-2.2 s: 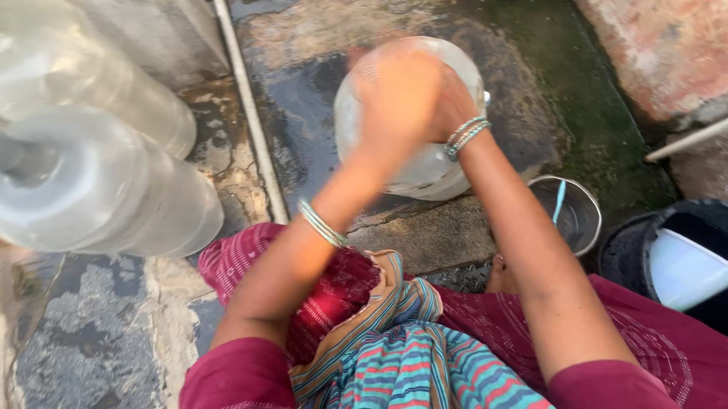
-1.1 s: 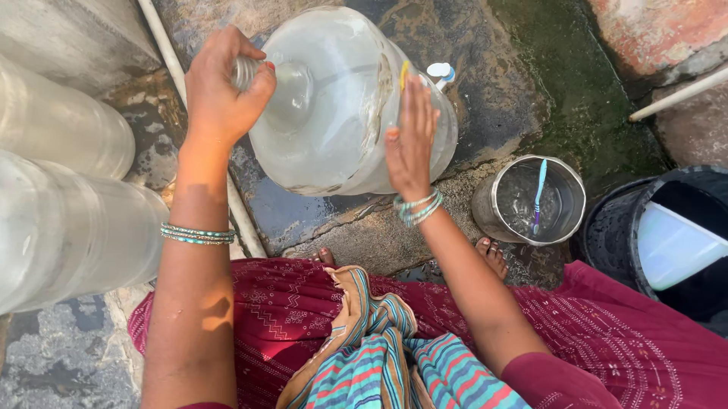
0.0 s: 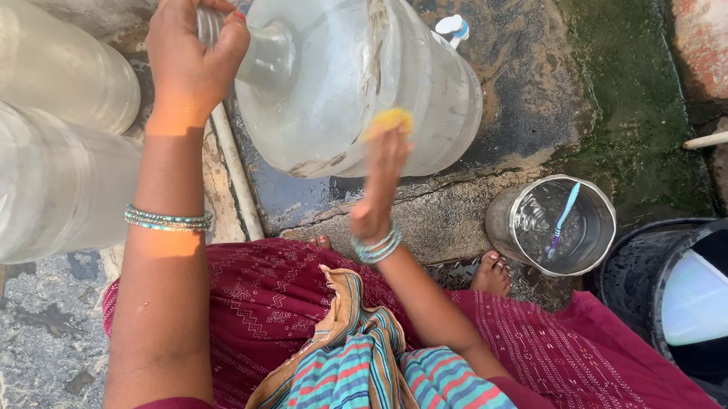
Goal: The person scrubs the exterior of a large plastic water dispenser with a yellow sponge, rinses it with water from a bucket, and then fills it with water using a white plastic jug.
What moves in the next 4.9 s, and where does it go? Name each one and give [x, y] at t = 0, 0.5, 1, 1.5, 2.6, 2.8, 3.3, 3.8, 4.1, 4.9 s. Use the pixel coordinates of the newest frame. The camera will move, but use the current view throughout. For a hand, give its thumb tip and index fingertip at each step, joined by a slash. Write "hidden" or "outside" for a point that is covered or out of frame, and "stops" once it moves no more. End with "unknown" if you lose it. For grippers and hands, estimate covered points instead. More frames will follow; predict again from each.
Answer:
large clear plastic water dispenser with tap: [355, 82] [352, 85] [351, 118] [346, 129] [331, 134] [335, 126] [345, 107] [353, 93] [352, 85] [337, 89]
yellow sponge: [390, 123] [387, 123] [384, 124] [414, 138] [371, 61] [323, 160] [364, 131] [443, 117] [431, 132] [480, 154]
left hand: [229, 27]/[219, 7] [218, 22]/[209, 10] [228, 38]/[205, 43] [241, 68]/[202, 56] [303, 92]/[272, 72] [316, 89]/[281, 65] [272, 79]/[248, 51] [244, 63]/[216, 40] [231, 57]/[203, 38] [191, 52]/[167, 36]
right hand: [374, 199]/[392, 138] [509, 145]/[469, 136] [385, 202]/[399, 135] [401, 191]/[424, 132] [322, 132]/[340, 65] [274, 223]/[293, 164] [339, 195]/[351, 137] [430, 163]/[443, 121] [401, 168]/[435, 129] [473, 113]/[461, 114]

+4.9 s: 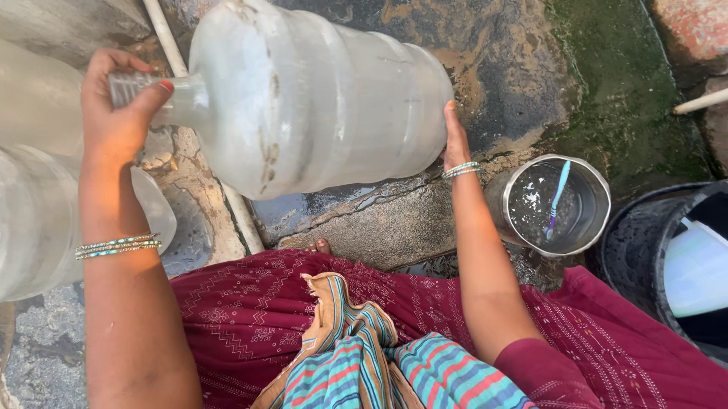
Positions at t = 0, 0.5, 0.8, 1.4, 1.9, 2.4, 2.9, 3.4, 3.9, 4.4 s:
large clear plastic water dispenser with tap: [313, 102] [366, 146] [334, 132] [338, 121] [333, 118] [334, 118] [327, 120] [325, 127] [324, 130] [318, 129]
yellow sponge: [459, 146] [489, 153] [441, 144] [441, 132] [436, 140] [426, 168] [418, 193] [527, 190] [527, 196] [416, 141]
left hand: [168, 90]/[145, 79] [246, 71]/[230, 75] [418, 125]/[412, 94] [414, 120]/[410, 92] [415, 114]/[409, 85] [413, 114]/[408, 84] [409, 106]/[402, 77] stops
right hand: [451, 106]/[443, 107] [455, 152]/[488, 135] [415, 174]/[449, 147] [454, 133]/[437, 122] [457, 145]/[427, 140] [459, 159]/[422, 150] [423, 179]/[417, 183] [529, 196]/[542, 186] [523, 201]/[538, 192] [416, 172]/[412, 159]

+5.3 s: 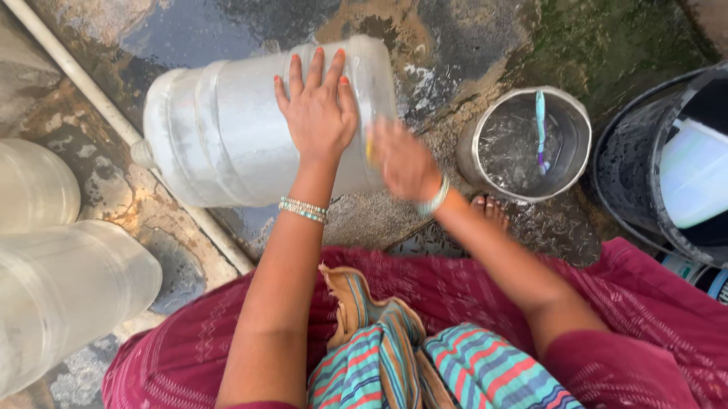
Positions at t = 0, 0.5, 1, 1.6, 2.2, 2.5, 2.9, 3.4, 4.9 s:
large clear plastic water dispenser with tap: [271, 125] [282, 116] [277, 117] [274, 135] [274, 135] [274, 135] [274, 135] [274, 135] [287, 121]
yellow sponge: [372, 148] [398, 100] [393, 101] [375, 92] [365, 85] [366, 98] [357, 96] [483, 73] [363, 52]
left hand: [343, 84]/[339, 54] [347, 85]/[345, 56] [345, 82]/[341, 52] [361, 112]/[353, 87] [355, 91]/[347, 89] [349, 92]/[347, 89] [344, 87]/[341, 84] [356, 92]/[350, 84] [326, 91]/[328, 54]
right hand: [384, 142]/[374, 118] [385, 103]/[379, 97] [393, 93]/[382, 98] [377, 94]/[374, 86] [377, 96]/[368, 87] [379, 99]/[374, 99] [365, 94]/[371, 85] [481, 81]/[502, 74] [381, 85]/[367, 81]

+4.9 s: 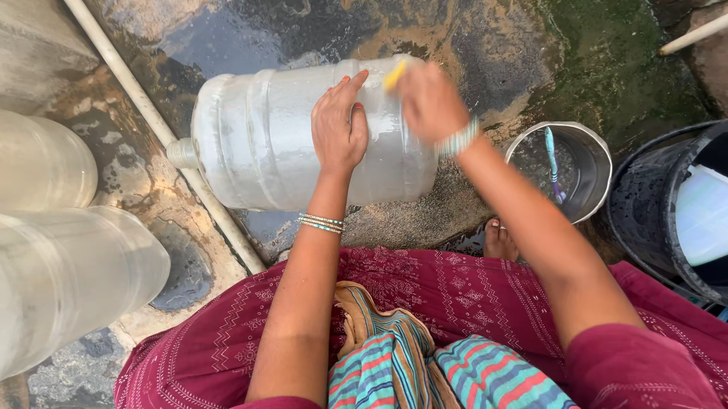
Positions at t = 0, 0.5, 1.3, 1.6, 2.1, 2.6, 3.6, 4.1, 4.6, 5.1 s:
large clear plastic water dispenser with tap: [312, 134] [317, 136] [383, 132] [372, 132] [381, 133] [387, 123] [375, 145] [379, 133] [380, 122] [380, 117]
yellow sponge: [395, 76] [376, 96] [350, 125] [443, 41] [384, 90] [344, 168] [463, 39] [421, 70] [338, 127] [317, 182]
left hand: [355, 109]/[363, 74] [331, 98]/[328, 63] [303, 153]/[260, 145] [289, 163]/[259, 149] [278, 168]/[266, 146] [280, 159]/[268, 138] [278, 157]/[249, 147] [269, 142]/[254, 130] [250, 135]/[255, 121] [249, 127]/[256, 113]
right hand: [408, 110]/[395, 104] [368, 80]/[377, 66] [337, 179]/[351, 130] [409, 84]/[441, 41] [370, 138]/[387, 92] [352, 205]/[360, 164] [414, 69]/[461, 45] [382, 113]/[414, 69] [334, 182]/[340, 134] [323, 222]/[326, 180]

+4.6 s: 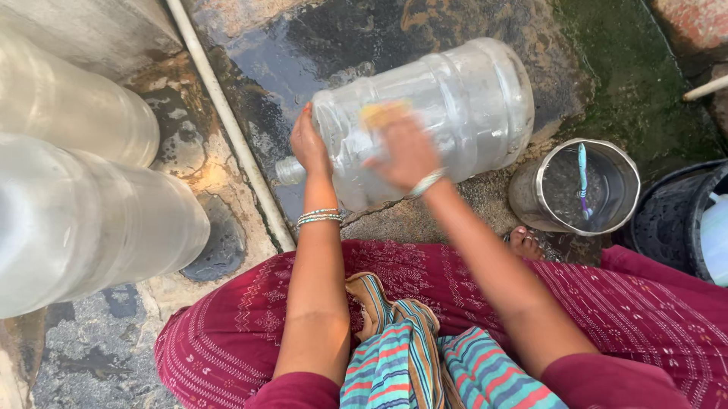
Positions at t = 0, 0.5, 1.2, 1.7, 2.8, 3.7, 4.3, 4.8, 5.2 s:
large clear plastic water dispenser with tap: [419, 123] [420, 118] [417, 137] [416, 131] [414, 119] [412, 82] [410, 98] [415, 111] [418, 120]
yellow sponge: [384, 115] [353, 166] [532, 102] [395, 101] [355, 166] [522, 110] [451, 92] [394, 78] [437, 102]
left hand: [303, 113]/[308, 103] [304, 105]/[311, 96] [329, 140]/[304, 125] [317, 122]/[302, 113] [311, 101]/[303, 99] [338, 63]/[300, 47] [339, 95]/[296, 90] [345, 135]/[308, 121] [345, 135]/[307, 122]
right hand: [373, 164]/[384, 122] [353, 204]/[363, 165] [495, 106]/[532, 105] [379, 145]/[393, 111] [350, 208]/[361, 166] [497, 93]/[519, 116] [509, 39]/[530, 62] [384, 116]/[401, 91] [440, 115]/[443, 107]

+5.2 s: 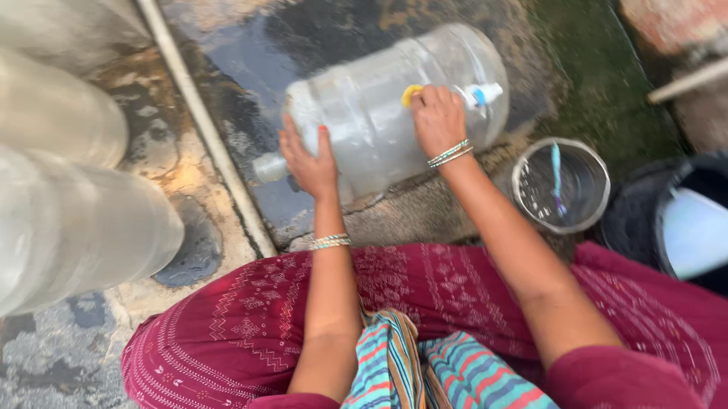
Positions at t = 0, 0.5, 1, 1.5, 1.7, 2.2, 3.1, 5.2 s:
large clear plastic water dispenser with tap: [394, 114] [388, 118] [385, 112] [383, 112] [382, 110] [386, 106] [393, 116] [530, 32]
yellow sponge: [412, 97] [522, 189] [535, 75] [457, 39] [359, 90] [347, 134] [472, 197] [472, 197]
left hand: [323, 130]/[284, 117] [317, 125]/[281, 110] [315, 129]/[277, 114] [316, 126]/[279, 114] [316, 127]/[281, 113] [314, 122]/[282, 110] [267, 144]/[241, 162] [146, 97]/[191, 91]
right hand: [415, 109]/[418, 101] [526, 193]/[533, 191] [566, 81]/[564, 83] [450, 43]/[457, 40] [352, 114]/[367, 91] [349, 171]/[357, 138] [512, 103]/[515, 109] unknown

